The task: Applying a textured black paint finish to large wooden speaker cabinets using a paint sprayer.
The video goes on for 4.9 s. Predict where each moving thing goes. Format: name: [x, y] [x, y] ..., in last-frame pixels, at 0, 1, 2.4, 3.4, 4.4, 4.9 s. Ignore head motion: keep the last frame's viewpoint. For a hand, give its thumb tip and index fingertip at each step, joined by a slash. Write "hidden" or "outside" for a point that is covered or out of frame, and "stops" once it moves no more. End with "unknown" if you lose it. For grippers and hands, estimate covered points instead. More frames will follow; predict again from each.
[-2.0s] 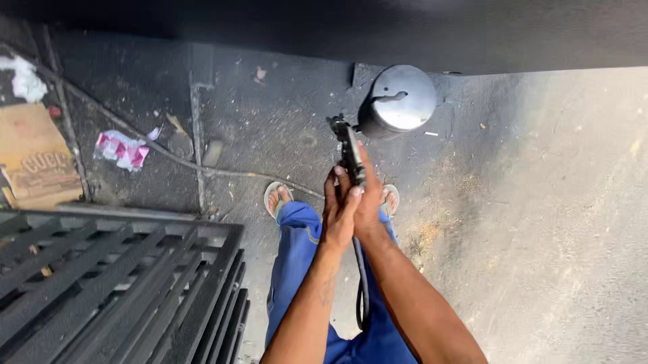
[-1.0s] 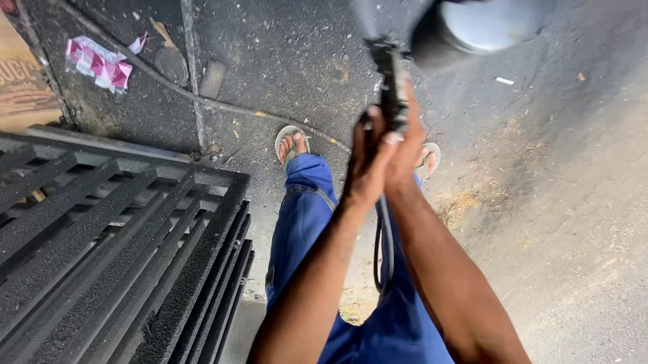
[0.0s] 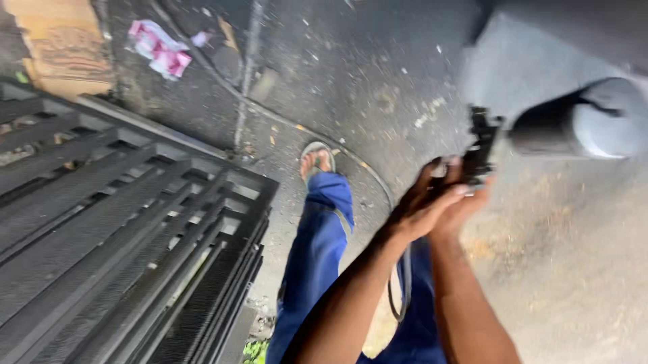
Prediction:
metal paint spray gun with cup: [496, 136] [590, 193] hidden hidden hidden hidden
black air hose: [406, 278] [423, 349] outside hidden hidden hidden
left hand: [464, 186]/[441, 157] [536, 271]/[501, 212] unknown
right hand: [454, 172]/[474, 154] [494, 215]/[537, 202] unknown

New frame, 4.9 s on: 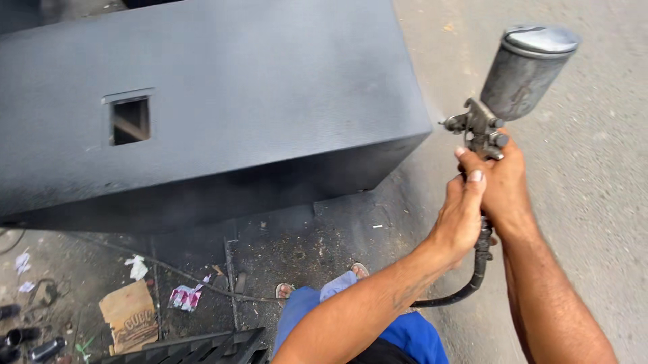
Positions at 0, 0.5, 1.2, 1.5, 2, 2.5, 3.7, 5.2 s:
metal paint spray gun with cup: [488, 119] [465, 122] [71, 152] outside [28, 139] [297, 93] [284, 83] outside
black air hose: [468, 289] [447, 290] [176, 284] [105, 299] [162, 265] [336, 256] [313, 241] [108, 198]
left hand: [474, 168]/[471, 179] [446, 176]/[454, 181] [61, 207]/[116, 200] outside [16, 192]/[83, 187] [285, 141]/[306, 150] [263, 120]/[291, 133] [70, 124]/[93, 130]
right hand: [457, 150]/[470, 145] [437, 154]/[448, 139] [85, 189]/[95, 170] outside [44, 184]/[48, 156] [288, 131]/[298, 120] [279, 115]/[294, 114] outside

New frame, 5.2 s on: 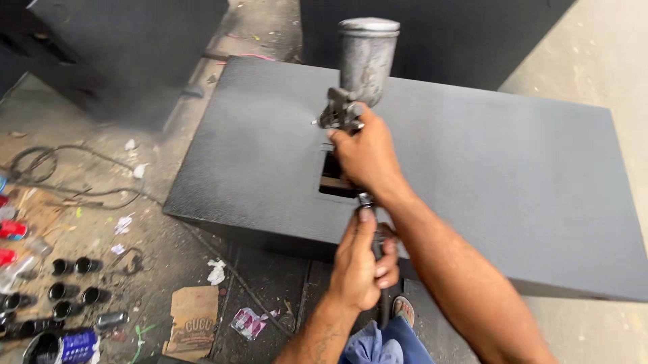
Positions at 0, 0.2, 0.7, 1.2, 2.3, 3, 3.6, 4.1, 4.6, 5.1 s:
metal paint spray gun with cup: [349, 104] [464, 96] [620, 120] [612, 130] outside outside [473, 43] [365, 29] [458, 34] [374, 31]
black air hose: [384, 303] [458, 318] [587, 354] [599, 335] outside [631, 293] [490, 243] [423, 232] [497, 229] [403, 222]
left hand: [367, 212]/[380, 222] [458, 222]/[489, 237] [605, 285]/[624, 280] [614, 283]/[620, 272] outside outside [489, 145]/[484, 138] [396, 131]/[394, 124] [486, 132]/[485, 136] [392, 126]/[395, 128]
right hand: [332, 133]/[333, 118] [439, 123]/[444, 112] [587, 143]/[594, 137] [580, 153]/[590, 151] outside outside [459, 67]/[457, 59] [354, 53]/[353, 47] [440, 56]/[444, 52] [359, 53]/[362, 47]

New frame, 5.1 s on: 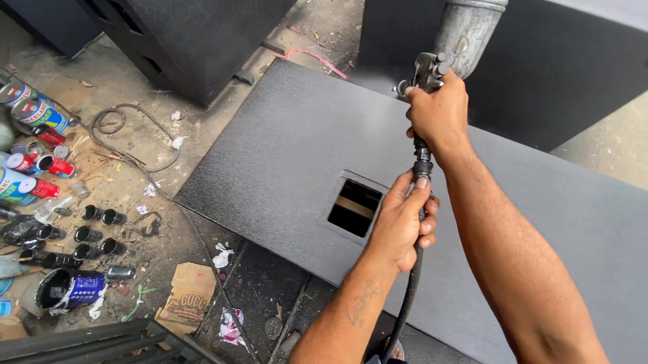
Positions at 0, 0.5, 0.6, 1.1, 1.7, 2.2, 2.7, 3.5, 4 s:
metal paint spray gun with cup: [433, 71] [291, 41] [282, 38] [358, 47] [624, 132] outside outside outside outside
black air hose: [411, 288] [306, 244] [300, 240] [346, 252] [533, 362] outside outside outside outside
left hand: [426, 180]/[429, 182] [301, 139]/[306, 140] [294, 136]/[299, 137] [355, 146]/[359, 150] [590, 246]/[593, 249] outside outside outside outside
right hand: [410, 91]/[415, 84] [277, 60]/[281, 55] [269, 58]/[272, 51] [339, 67]/[344, 62] [587, 146]/[600, 136] outside outside outside outside

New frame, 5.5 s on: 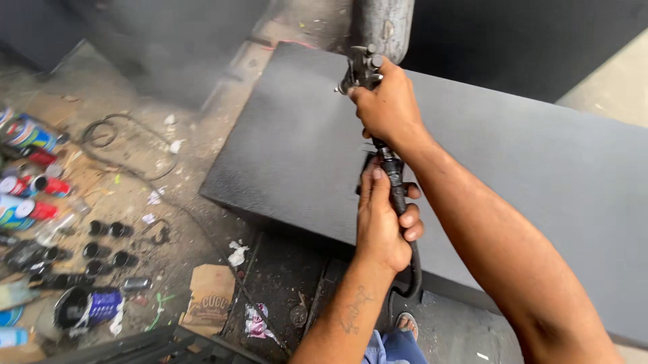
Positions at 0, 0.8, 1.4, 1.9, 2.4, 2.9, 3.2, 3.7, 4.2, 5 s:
metal paint spray gun with cup: [367, 67] outside outside outside [416, 109] [257, 102] [348, 113] [634, 182] outside outside
black air hose: [416, 275] outside outside outside [448, 320] [335, 281] [409, 305] outside outside outside
left hand: [377, 168]/[388, 158] outside outside outside [417, 214]/[430, 201] [281, 200]/[288, 183] [368, 214]/[375, 199] [598, 299]/[611, 284] outside outside
right hand: [355, 92]/[357, 82] outside outside outside [400, 133]/[403, 122] [253, 128]/[252, 119] [337, 137]/[339, 124] [606, 205]/[610, 193] outside [644, 277]/outside

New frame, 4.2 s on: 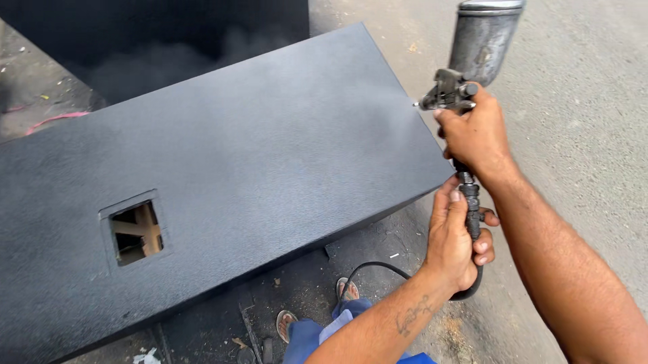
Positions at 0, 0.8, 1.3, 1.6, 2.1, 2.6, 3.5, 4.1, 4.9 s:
metal paint spray gun with cup: [456, 89] [310, 149] outside outside [91, 254] [375, 157] [432, 208] [79, 334] [202, 230]
black air hose: [473, 286] [387, 338] [169, 359] outside outside [444, 335] [403, 317] outside outside
left hand: [456, 194]/[464, 178] [349, 257]/[357, 236] [117, 343]/[127, 309] outside [199, 337]/[207, 305] [404, 266]/[408, 243] [460, 328]/[457, 302] outside [292, 326]/[292, 297]
right hand: [439, 115]/[444, 99] [304, 180]/[310, 167] [14, 293]/[3, 275] outside [102, 290]/[85, 265] [363, 184]/[367, 172] [420, 238]/[427, 234] outside/[69, 339] [201, 266]/[200, 235]

